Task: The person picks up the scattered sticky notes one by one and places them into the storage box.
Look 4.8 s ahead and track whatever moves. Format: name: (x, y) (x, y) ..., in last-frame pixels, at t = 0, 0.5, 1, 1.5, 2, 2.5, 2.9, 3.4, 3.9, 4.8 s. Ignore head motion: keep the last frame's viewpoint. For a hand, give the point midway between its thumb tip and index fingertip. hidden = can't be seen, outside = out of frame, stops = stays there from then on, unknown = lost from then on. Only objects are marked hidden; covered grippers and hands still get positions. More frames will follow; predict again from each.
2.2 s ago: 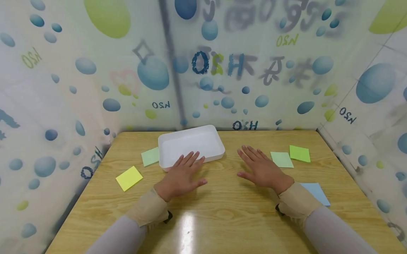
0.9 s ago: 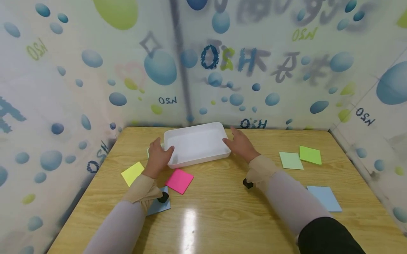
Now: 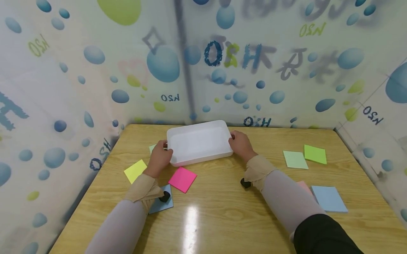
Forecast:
white plastic storage tray: (200, 143) (207, 144) (217, 144) (228, 148) (237, 154) (240, 159) stops
left hand: (165, 145) (172, 145) (182, 145) (192, 148) (200, 152) (201, 156) stops
right hand: (227, 137) (233, 139) (244, 140) (257, 144) (267, 152) (270, 159) (270, 162) (270, 161) (277, 154) (300, 156)

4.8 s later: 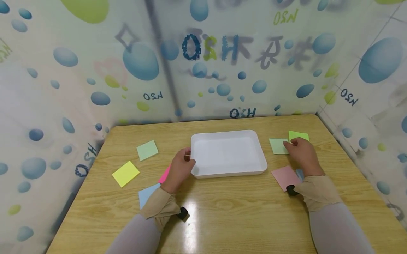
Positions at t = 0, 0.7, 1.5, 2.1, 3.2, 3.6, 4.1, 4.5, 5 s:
pale green sticky note pad: (280, 146) (281, 146) (278, 146) (277, 145) (262, 134) (242, 136) (225, 141) (216, 143) (206, 147)
right hand: (285, 142) (280, 154) (281, 146) (280, 141) (264, 130) (244, 132) (227, 137) (218, 138) (208, 146)

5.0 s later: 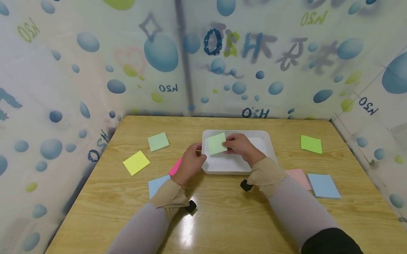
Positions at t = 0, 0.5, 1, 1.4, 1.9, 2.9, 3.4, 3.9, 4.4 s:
pale green sticky note pad: (218, 143) (213, 148) stops
right hand: (219, 142) (216, 148) (218, 151) (219, 149) (226, 144) (282, 147) (292, 165) (290, 180) (292, 183)

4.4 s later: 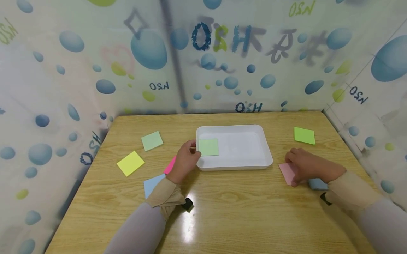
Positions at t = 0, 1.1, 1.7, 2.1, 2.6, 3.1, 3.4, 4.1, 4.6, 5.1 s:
pale pink sticky note pad: (292, 173) (290, 163) (286, 145) (271, 136) (251, 134) (231, 137) (219, 140) (210, 142) (208, 144) (208, 146)
right hand: (286, 175) (283, 158) (286, 141) (270, 132) (247, 130) (228, 132) (217, 136) (209, 135) (209, 139) (211, 141)

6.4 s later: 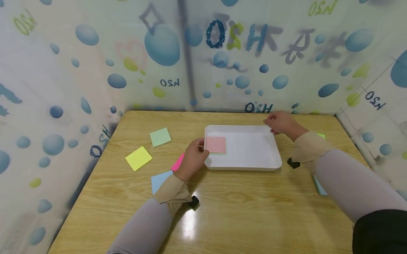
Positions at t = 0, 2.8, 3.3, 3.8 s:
lime green sticky note pad: (320, 137) hidden hidden (313, 142)

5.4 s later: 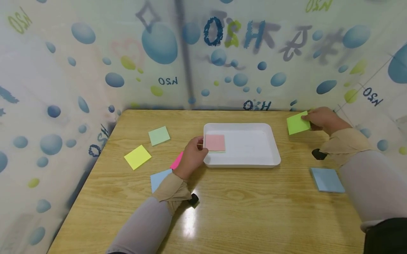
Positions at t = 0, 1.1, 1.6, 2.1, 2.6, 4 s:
lime green sticky note pad: (298, 123) (252, 124) (234, 129) (223, 135) (217, 138) (215, 142)
right hand: (303, 116) (255, 118) (238, 124) (227, 131) (221, 135) (222, 138)

